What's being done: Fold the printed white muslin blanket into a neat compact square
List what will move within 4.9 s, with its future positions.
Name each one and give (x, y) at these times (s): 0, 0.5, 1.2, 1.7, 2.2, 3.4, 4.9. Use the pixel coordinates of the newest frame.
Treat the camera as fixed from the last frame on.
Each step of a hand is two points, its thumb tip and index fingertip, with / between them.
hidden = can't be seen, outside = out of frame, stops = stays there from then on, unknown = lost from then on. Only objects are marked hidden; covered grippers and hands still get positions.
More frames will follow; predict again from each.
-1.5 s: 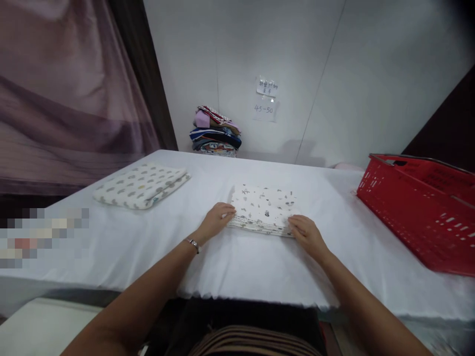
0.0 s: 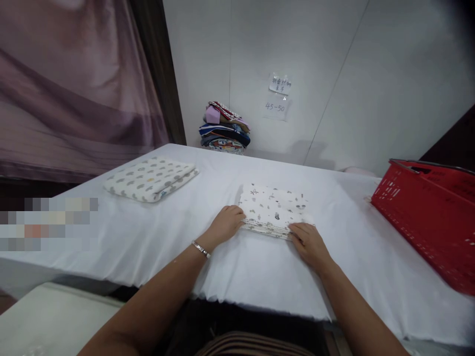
left hand: (244, 221)/(246, 222) (243, 223)/(245, 226) (243, 225)/(247, 221) (243, 224)/(246, 223) (243, 224)/(245, 224) (257, 222)/(255, 226) (256, 227)/(259, 224)
right hand: (292, 235)/(286, 228) (293, 233)/(286, 227) (314, 239)/(307, 230) (317, 227)/(319, 240) (309, 229)/(316, 239) (281, 227)/(276, 228) (282, 231)/(276, 226)

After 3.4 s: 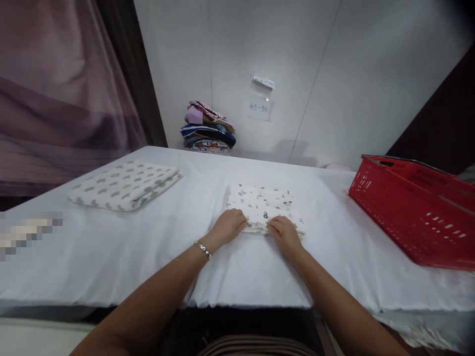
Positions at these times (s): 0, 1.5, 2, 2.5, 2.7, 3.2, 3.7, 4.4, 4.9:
left hand: (246, 222)/(244, 227) (245, 227)/(248, 224) (242, 229)/(246, 229) (238, 214)/(243, 214) (243, 207)/(241, 195) (241, 209)/(239, 199) (249, 191)/(241, 182) (246, 194)/(240, 186) (225, 204)/(225, 201)
right hand: (269, 225)/(265, 227) (270, 229)/(265, 225) (270, 230)/(265, 229) (250, 237)/(243, 224) (252, 237)/(244, 225) (279, 206)/(283, 197) (279, 209)/(283, 200) (273, 200)/(278, 192) (267, 205)/(262, 204)

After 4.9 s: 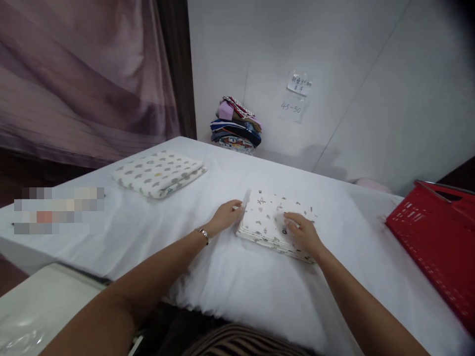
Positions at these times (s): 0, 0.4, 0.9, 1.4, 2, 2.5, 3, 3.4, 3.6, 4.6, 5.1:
left hand: (243, 209)/(243, 205) (241, 230)/(238, 233) (240, 233)/(239, 234) (239, 234)/(239, 234) (239, 235)/(239, 234) (238, 236)/(238, 235) (238, 235)/(238, 234) (235, 235)/(234, 240) (236, 236)/(235, 240) (256, 215)/(258, 206) (256, 217)/(259, 209)
right hand: (287, 220)/(282, 216) (246, 229)/(243, 231) (249, 226)/(248, 233) (245, 230)/(245, 233) (244, 235)/(244, 233) (245, 232)/(244, 235) (244, 234)/(245, 235) (246, 230)/(247, 233) (243, 233)/(243, 235) (246, 241)/(238, 235) (295, 239)/(295, 227)

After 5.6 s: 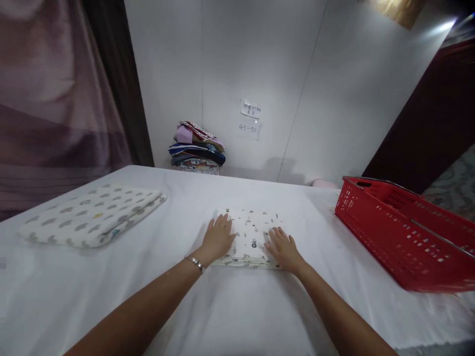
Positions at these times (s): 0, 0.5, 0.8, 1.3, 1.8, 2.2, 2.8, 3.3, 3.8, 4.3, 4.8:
white muslin blanket with small prints: (249, 237) (249, 239) (248, 241) (249, 240) (250, 237) (250, 237) (258, 234) stops
left hand: (232, 235)/(230, 222) (239, 232)/(232, 221) (237, 221)/(228, 210) (236, 222)/(229, 212) (227, 221)/(218, 212) (224, 233)/(213, 232) (234, 234)/(221, 226) (287, 253)/(289, 244) (293, 250)/(294, 248) (294, 252)/(295, 248) (231, 262)/(241, 251)

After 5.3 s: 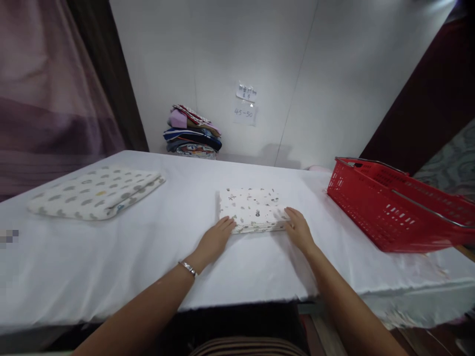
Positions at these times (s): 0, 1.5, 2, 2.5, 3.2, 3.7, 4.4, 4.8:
left hand: (226, 233)/(236, 224) (222, 213)/(224, 214) (214, 203)/(219, 203) (222, 197)/(225, 202) (224, 199)/(228, 205) (223, 200)/(230, 199) (224, 195)/(224, 199) (220, 193)/(222, 196)
right hand: (286, 222)/(283, 210) (229, 200)/(229, 194) stops

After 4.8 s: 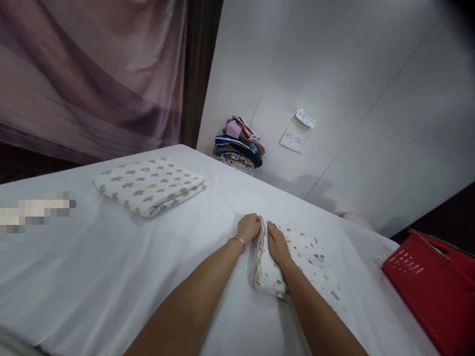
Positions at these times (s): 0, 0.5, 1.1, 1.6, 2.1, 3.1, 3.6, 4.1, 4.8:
left hand: (258, 222)/(259, 224) (261, 218)/(257, 217) (257, 224)/(257, 226) (256, 228)/(257, 230) (261, 232)/(263, 236) (260, 231)/(263, 236) (256, 229)/(258, 231) (259, 227)/(259, 228) (260, 226)/(258, 228)

